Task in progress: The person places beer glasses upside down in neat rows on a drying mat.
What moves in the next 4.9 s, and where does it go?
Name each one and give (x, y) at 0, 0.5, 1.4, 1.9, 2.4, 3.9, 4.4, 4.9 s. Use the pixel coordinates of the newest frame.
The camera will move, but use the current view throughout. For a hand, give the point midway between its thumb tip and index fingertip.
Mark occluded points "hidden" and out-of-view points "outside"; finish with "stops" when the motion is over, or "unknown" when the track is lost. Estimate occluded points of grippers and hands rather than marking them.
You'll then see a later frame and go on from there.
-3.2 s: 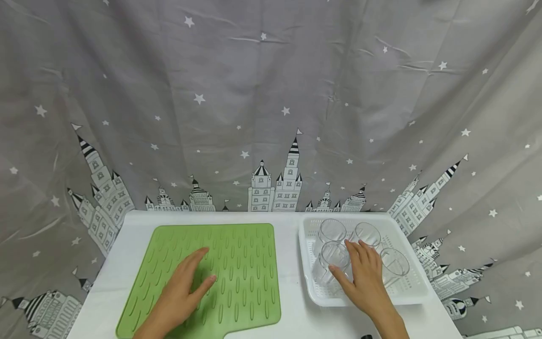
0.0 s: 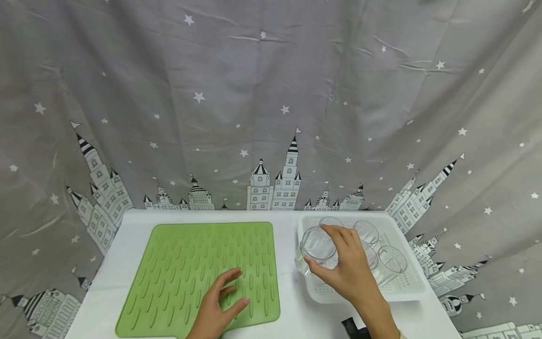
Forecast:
clear glass beer mug: (314, 250) (277, 261) (253, 274) (256, 274) (257, 279) (232, 289) stops
left hand: (236, 281) (239, 281) (246, 281) (242, 284) (238, 284) (226, 274) stops
right hand: (304, 242) (264, 253) (240, 267) (248, 264) (263, 257) (270, 261) (306, 249) (366, 244)

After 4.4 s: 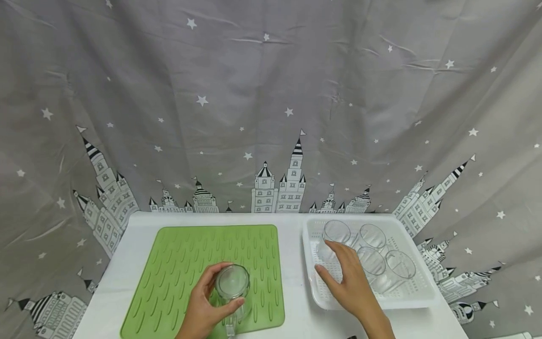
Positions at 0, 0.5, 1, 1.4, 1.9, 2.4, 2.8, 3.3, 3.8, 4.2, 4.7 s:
clear glass beer mug: (233, 293) (231, 292) (231, 292) (226, 287) (205, 267) (180, 242) (171, 236) (168, 233) (165, 229) stops
left hand: (229, 279) (227, 278) (227, 278) (221, 274) (199, 254) (173, 232) (163, 224) (160, 222) (154, 215) stops
right hand: (311, 254) (373, 249) (381, 252) stops

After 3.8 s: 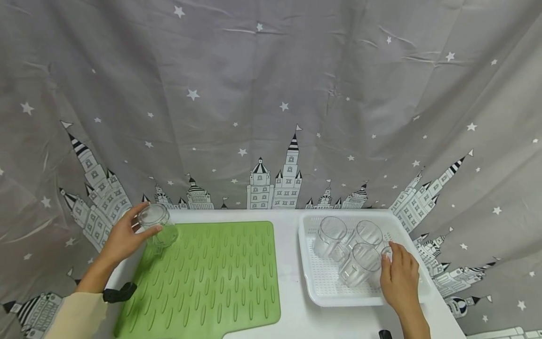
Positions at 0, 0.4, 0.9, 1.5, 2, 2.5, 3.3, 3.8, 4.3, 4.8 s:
clear glass beer mug: (385, 267) (385, 267) (385, 267) (385, 267) (385, 267) (385, 267) (385, 267) (390, 272) (396, 270) (414, 259)
left hand: (146, 213) (146, 212) (145, 212) (136, 229) (141, 269) (155, 285) stops
right hand: (376, 249) (376, 249) (376, 248) (376, 248) (376, 249) (376, 249) (380, 257) (384, 262) (391, 259) (407, 247)

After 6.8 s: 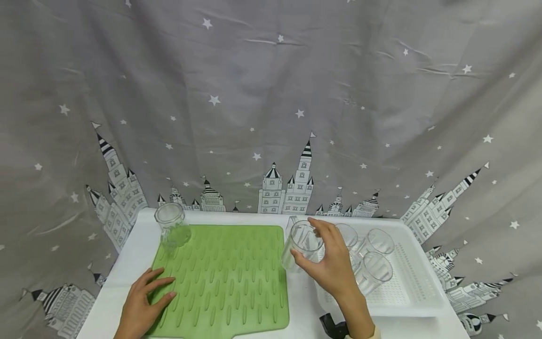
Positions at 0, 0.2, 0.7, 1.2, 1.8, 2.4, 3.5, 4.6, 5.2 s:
clear glass beer mug: (302, 247) (292, 245) (280, 248) (277, 249) (280, 250) (275, 253) (266, 260) (267, 262) (265, 266)
left hand: (167, 285) (167, 285) (167, 286) (166, 286) (190, 280) (240, 268) (245, 264) (242, 263) (237, 265)
right hand: (291, 234) (281, 235) (268, 237) (264, 238) (267, 238) (261, 242) (253, 249) (261, 249) (268, 255)

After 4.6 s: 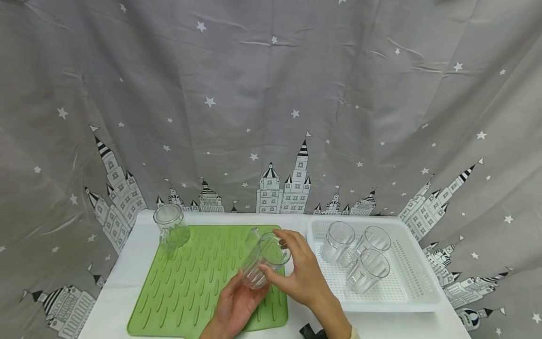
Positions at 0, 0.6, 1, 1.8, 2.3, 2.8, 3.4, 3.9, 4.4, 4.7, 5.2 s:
clear glass beer mug: (264, 260) (262, 264) (262, 268) (256, 270) (250, 271) (223, 275) (220, 269) (215, 251) (213, 238) (213, 234) (218, 226)
left hand: (240, 262) (235, 264) (235, 267) (228, 267) (220, 263) (214, 257) (215, 251) (207, 233) (206, 223) (206, 220) (213, 214)
right hand: (258, 247) (265, 253) (271, 258) (333, 244) (344, 251) stops

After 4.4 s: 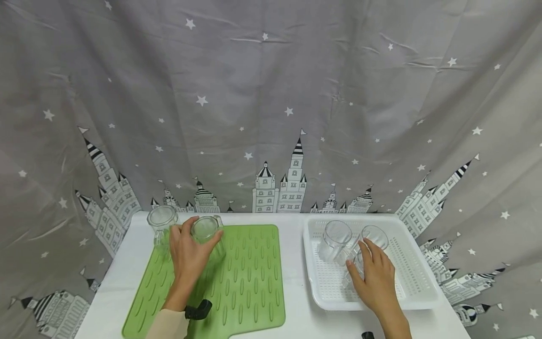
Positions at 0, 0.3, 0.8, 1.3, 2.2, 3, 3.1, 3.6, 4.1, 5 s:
clear glass beer mug: (208, 239) (208, 234) (214, 227) stops
left hand: (201, 224) (201, 221) (208, 215) (209, 213) (203, 222) (173, 263) (166, 269) (157, 288) stops

